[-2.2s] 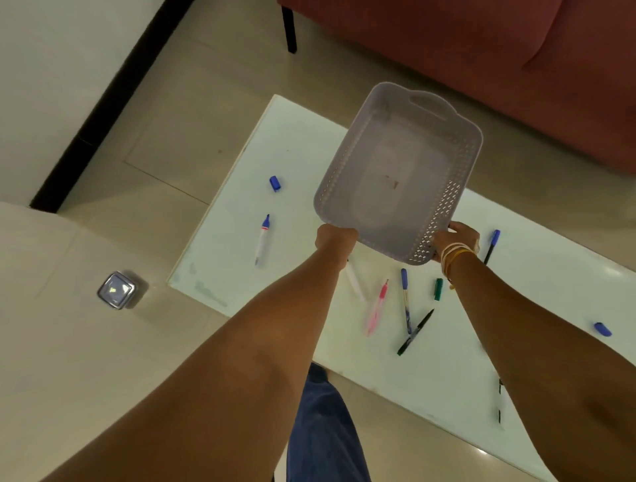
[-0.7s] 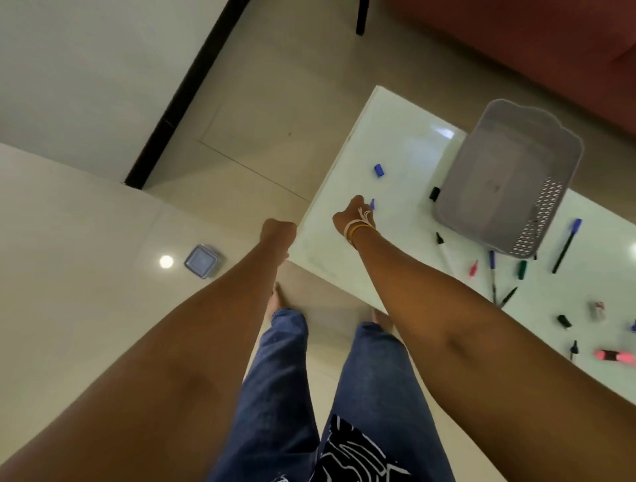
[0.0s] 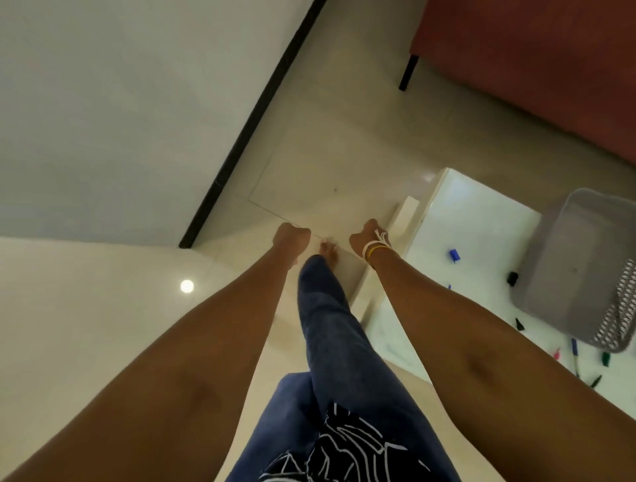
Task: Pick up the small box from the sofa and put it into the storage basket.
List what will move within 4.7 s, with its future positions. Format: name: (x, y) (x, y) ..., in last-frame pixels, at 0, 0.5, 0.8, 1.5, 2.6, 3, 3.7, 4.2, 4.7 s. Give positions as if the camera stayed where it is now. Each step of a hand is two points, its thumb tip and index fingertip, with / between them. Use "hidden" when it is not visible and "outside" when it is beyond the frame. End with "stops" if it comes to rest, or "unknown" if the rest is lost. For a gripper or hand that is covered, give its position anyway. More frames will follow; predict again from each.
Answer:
left hand: (305, 230)/(300, 234) (326, 22)/outside outside outside outside outside outside outside outside
right hand: (357, 232)/(366, 223) (398, 69)/(412, 63) outside outside outside outside outside outside outside

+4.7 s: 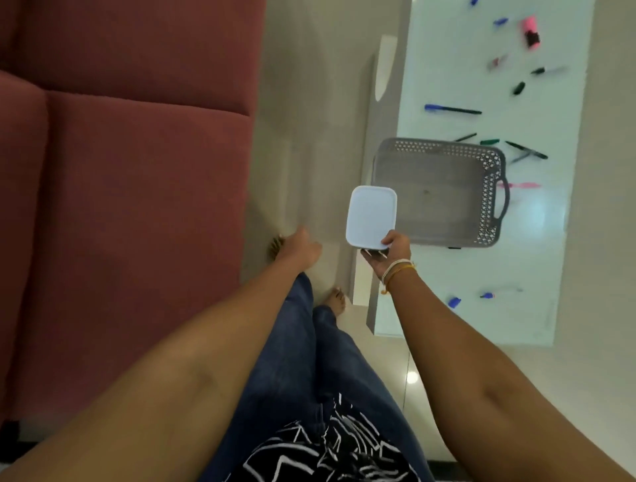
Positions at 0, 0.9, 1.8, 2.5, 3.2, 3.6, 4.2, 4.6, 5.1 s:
grey plastic storage basket: (439, 193) (445, 198) (462, 255) stops
teal box with white lid: (372, 218) (400, 210) (417, 257) stops
left hand: (316, 243)/(305, 229) (379, 218)/(378, 198) (397, 236)/(381, 210) (264, 41)/(243, 35) outside outside outside outside outside
right hand: (379, 244)/(378, 236) (413, 226)/(410, 229) (428, 256)/(442, 248) (304, 37)/(316, 39) outside outside outside outside outside

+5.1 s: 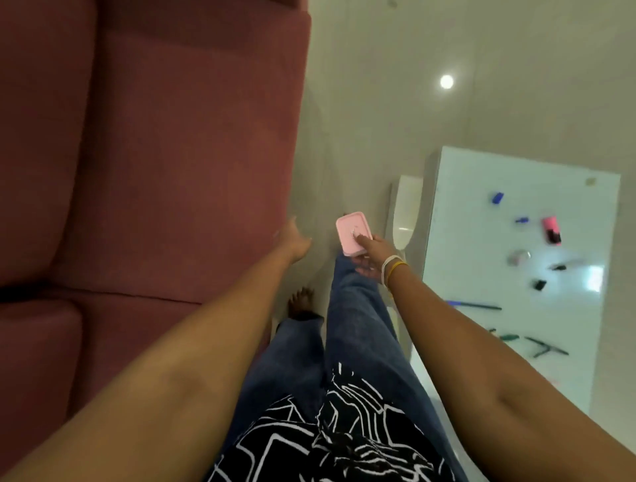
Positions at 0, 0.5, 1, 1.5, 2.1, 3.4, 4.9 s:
grey plastic storage basket: outside outside outside (477, 468) (480, 474) (450, 427) (450, 427)
small pink box: (354, 234) (401, 374) outside (459, 463) outside stops
left hand: (308, 245)/(290, 224) (336, 372)/(324, 355) outside/(411, 458) (414, 459)/(402, 438) outside/(417, 477) outside outside
right hand: (354, 241)/(355, 245) (406, 388)/(400, 387) outside outside/(472, 481) outside outside outside

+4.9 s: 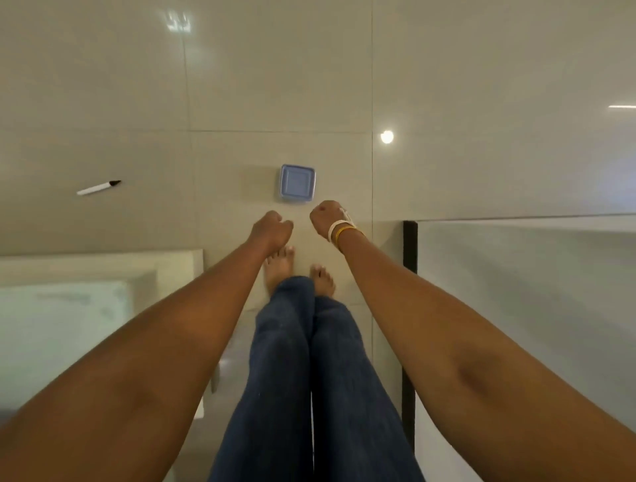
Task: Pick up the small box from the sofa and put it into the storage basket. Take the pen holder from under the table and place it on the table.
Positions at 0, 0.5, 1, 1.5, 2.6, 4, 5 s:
square blue-grey lidded box: (297, 183) (296, 184) (304, 221) (216, 321) outside outside outside
left hand: (289, 222)/(280, 220) (294, 188)/(281, 189) (284, 234)/(272, 226) (182, 377)/(170, 364) outside outside outside
right hand: (322, 216)/(317, 221) (306, 182)/(310, 170) (335, 208)/(319, 195) (223, 310)/(209, 279) outside outside outside

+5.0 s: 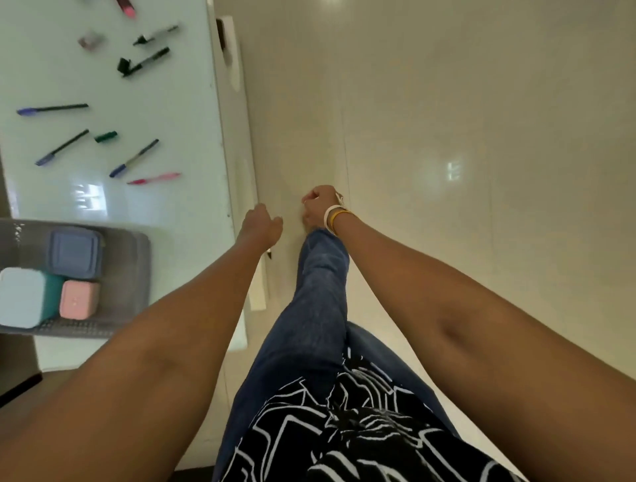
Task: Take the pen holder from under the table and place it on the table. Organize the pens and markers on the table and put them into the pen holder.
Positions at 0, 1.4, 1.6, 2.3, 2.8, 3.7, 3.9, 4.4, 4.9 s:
mauve compartment pen holder: (221, 35) (221, 35) (227, 26) outside outside outside outside outside outside
pink and black highlighter: (126, 7) (126, 7) (126, 7) (126, 7) (126, 7) (126, 7) (126, 7) (126, 7) outside
left hand: (279, 214)/(262, 204) (230, 21)/(199, 10) (229, 20)/(198, 4) outside outside (133, 11)/(145, 31) (129, 4)/(142, 24) (160, 15)/(151, 32) (183, 18)/(162, 40)
right hand: (312, 204)/(306, 210) (220, 25)/(231, 32) (220, 30)/(223, 40) outside outside outside outside outside/(107, 8) outside

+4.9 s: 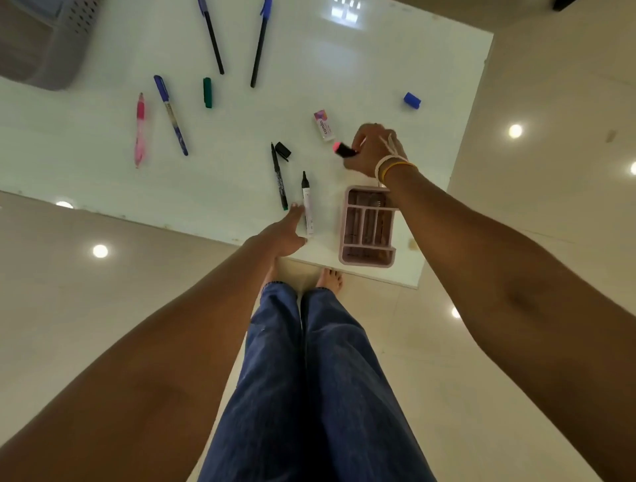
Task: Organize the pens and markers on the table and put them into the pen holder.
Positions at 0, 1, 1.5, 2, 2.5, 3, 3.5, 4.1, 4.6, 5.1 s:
mauve compartment pen holder: (368, 226) (369, 224) (372, 223) (361, 235) (374, 224) (372, 223) (370, 223) (345, 207) stops
pink and black highlighter: (347, 150) (404, 221) (393, 218) stops
small white and pink eraser: (324, 125) (324, 125) (324, 125) (320, 118) (372, 141) (400, 230) (363, 209) stops
white marker with blue tip: (376, 146) (376, 146) (376, 146) (376, 146) (376, 146) (376, 146) (376, 146) (376, 144) (418, 85) (366, 107)
blue marker cap: (411, 100) (411, 100) (411, 100) (411, 100) (411, 100) (411, 100) (411, 100) (411, 100) (409, 97) (346, 108)
left hand: (303, 241)/(301, 204) (349, 218)/(342, 196) (348, 214)/(340, 192) (347, 206)/(340, 182) (355, 204)/(344, 186) (359, 216)/(348, 188) (357, 218)/(347, 189) (321, 177)/(312, 160) (337, 127)/(337, 118) (351, 113)/(351, 112)
right hand: (346, 152)/(357, 145) (399, 220)/(404, 218) (423, 218)/(437, 205) (316, 135)/(331, 114) (369, 156)/(386, 149) (401, 229)/(404, 225) (392, 236)/(394, 234) (385, 159)/(393, 162) (410, 108)/(424, 92) (349, 114)/(349, 126)

